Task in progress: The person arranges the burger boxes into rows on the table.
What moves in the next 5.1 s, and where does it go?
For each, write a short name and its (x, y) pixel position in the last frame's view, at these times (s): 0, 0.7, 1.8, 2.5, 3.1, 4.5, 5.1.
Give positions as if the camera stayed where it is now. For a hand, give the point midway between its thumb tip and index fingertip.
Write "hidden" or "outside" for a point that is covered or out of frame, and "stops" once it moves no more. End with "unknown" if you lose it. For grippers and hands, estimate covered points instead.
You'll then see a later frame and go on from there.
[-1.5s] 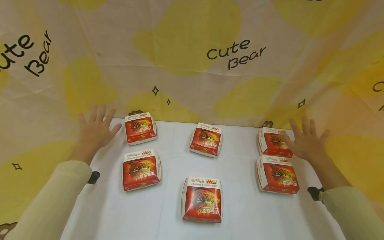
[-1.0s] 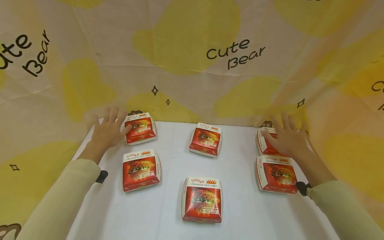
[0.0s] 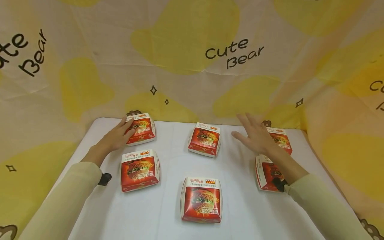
red and white burger box: (140, 129) (147, 131) (160, 134) (165, 137) (169, 139) stops
left hand: (131, 124) (140, 127) (152, 132) (157, 136) (160, 139) (155, 136) (158, 136)
right hand: (233, 123) (217, 124) (188, 129) (177, 136) (175, 146) (172, 147) (175, 147)

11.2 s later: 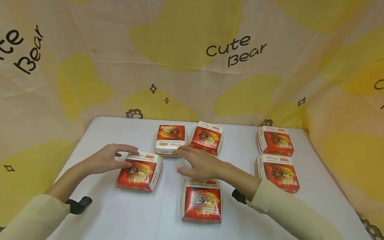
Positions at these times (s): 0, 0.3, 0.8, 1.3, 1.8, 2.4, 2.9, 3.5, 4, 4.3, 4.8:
red and white burger box: (140, 172) (143, 174) (149, 178) (153, 180) (155, 180) (157, 182) (156, 184) (157, 183) stops
left hand: (134, 161) (135, 165) (142, 169) (148, 169) (150, 170) (148, 171) (151, 172) (151, 175) (152, 173) (152, 175) (151, 171)
right hand: (172, 162) (171, 164) (167, 175) (167, 183) (168, 181) (170, 185) (170, 181) stops

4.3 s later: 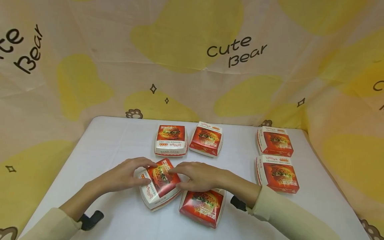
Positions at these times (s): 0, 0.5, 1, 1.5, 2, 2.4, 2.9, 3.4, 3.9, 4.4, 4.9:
red and white burger box: (203, 202) (203, 202) (203, 202) (203, 202) (203, 202) (203, 202) (204, 199) (208, 193) (210, 193) stops
left hand: (152, 175) (151, 172) (152, 175) (151, 175) (152, 170) (174, 187) (187, 209) (190, 209) (193, 200) (198, 190) (200, 196)
right hand: (170, 180) (171, 179) (175, 175) (174, 177) (181, 175) (195, 178) (201, 181) (205, 175) stops

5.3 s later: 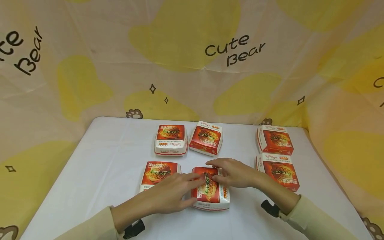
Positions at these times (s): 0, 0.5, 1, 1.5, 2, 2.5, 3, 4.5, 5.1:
left hand: (200, 194) (196, 193) (196, 189) (194, 184) (193, 181) (193, 179) (193, 178) (204, 145) (205, 146)
right hand: (207, 172) (206, 171) (206, 169) (208, 172) (210, 172) (212, 173) (213, 173) (213, 129) (214, 135)

